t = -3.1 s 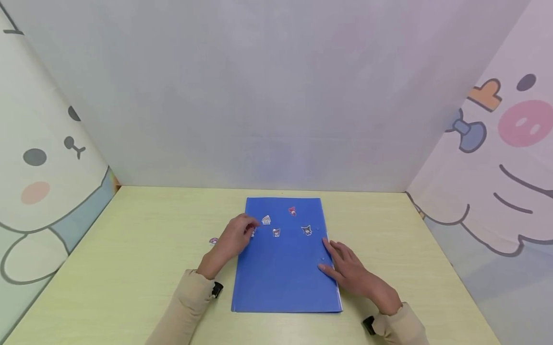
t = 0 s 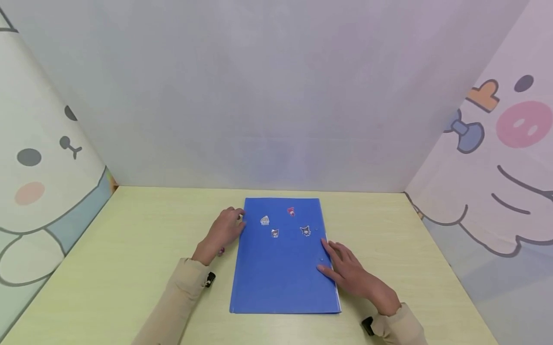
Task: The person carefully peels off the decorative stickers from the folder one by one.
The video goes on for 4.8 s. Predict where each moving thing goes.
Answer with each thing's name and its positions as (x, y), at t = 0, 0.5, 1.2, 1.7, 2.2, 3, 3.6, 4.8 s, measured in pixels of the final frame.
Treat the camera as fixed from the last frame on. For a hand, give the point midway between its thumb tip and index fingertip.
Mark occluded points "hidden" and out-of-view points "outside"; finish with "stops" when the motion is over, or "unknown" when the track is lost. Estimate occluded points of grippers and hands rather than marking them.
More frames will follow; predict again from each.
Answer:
white cartoon sticker: (264, 220) (264, 220) (264, 220) (266, 220) (267, 220) (267, 220) (261, 223) (242, 229)
left hand: (244, 221) (253, 222) (263, 221) (265, 220) (266, 220) (265, 220) (261, 220) (240, 226)

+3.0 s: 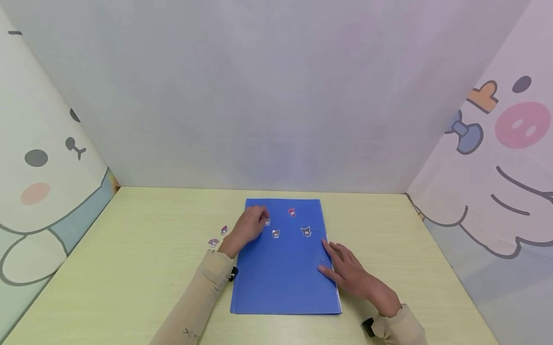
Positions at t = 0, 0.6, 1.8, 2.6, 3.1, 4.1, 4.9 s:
white cartoon sticker: (267, 222) (261, 225) (243, 231) (220, 243) (209, 253) (207, 256) (206, 256)
left hand: (266, 222) (261, 222) (241, 228) (219, 239) (209, 251) (209, 249) (225, 236)

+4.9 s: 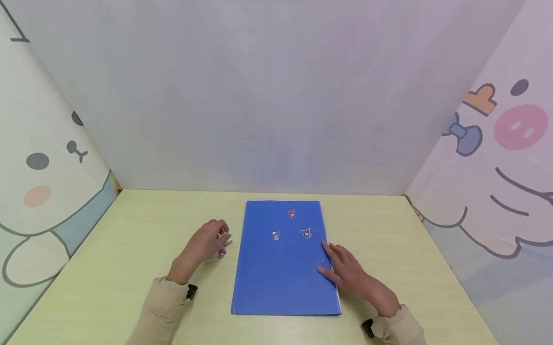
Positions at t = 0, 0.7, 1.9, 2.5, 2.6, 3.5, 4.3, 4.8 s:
dark-eared cartoon sticker: (276, 236) (276, 236) (276, 236) (276, 236) (276, 235) (275, 236) (268, 241) (256, 243)
left hand: (226, 238) (245, 235) (270, 238) (273, 238) (274, 237) (275, 237) (267, 242) (255, 245)

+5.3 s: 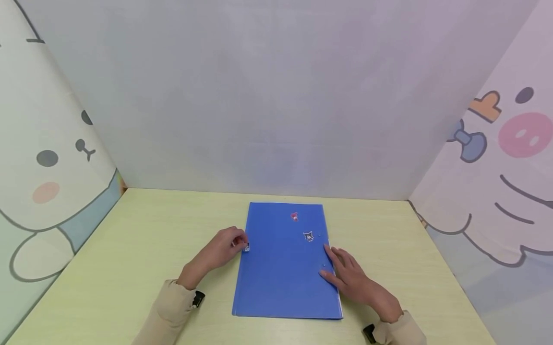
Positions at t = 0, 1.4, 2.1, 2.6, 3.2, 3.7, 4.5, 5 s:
dark-eared cartoon sticker: (246, 247) (204, 247) (201, 250) hidden hidden (201, 249) stops
left hand: (244, 249) (202, 247) (200, 249) (209, 245) (231, 250) (254, 267) (259, 276) (260, 276)

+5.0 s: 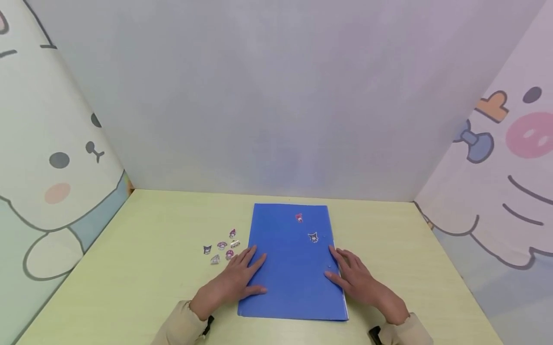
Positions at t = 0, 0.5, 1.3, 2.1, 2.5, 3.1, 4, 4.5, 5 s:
dark-eared cartoon sticker: (313, 238) (313, 238) (313, 238) (312, 238) (313, 239) (312, 238) (314, 244) (328, 237) (342, 235)
right hand: (331, 262) (329, 256) (320, 240) (318, 241) (318, 243) (316, 242) (317, 240) (332, 237) (347, 235)

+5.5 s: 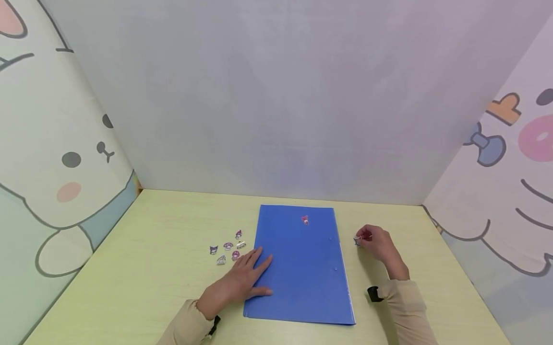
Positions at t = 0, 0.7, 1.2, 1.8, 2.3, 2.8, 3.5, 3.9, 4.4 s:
right hand: (361, 243) (362, 242) (360, 242) (349, 231) (337, 228) (326, 228) (315, 226) (310, 223) (308, 223)

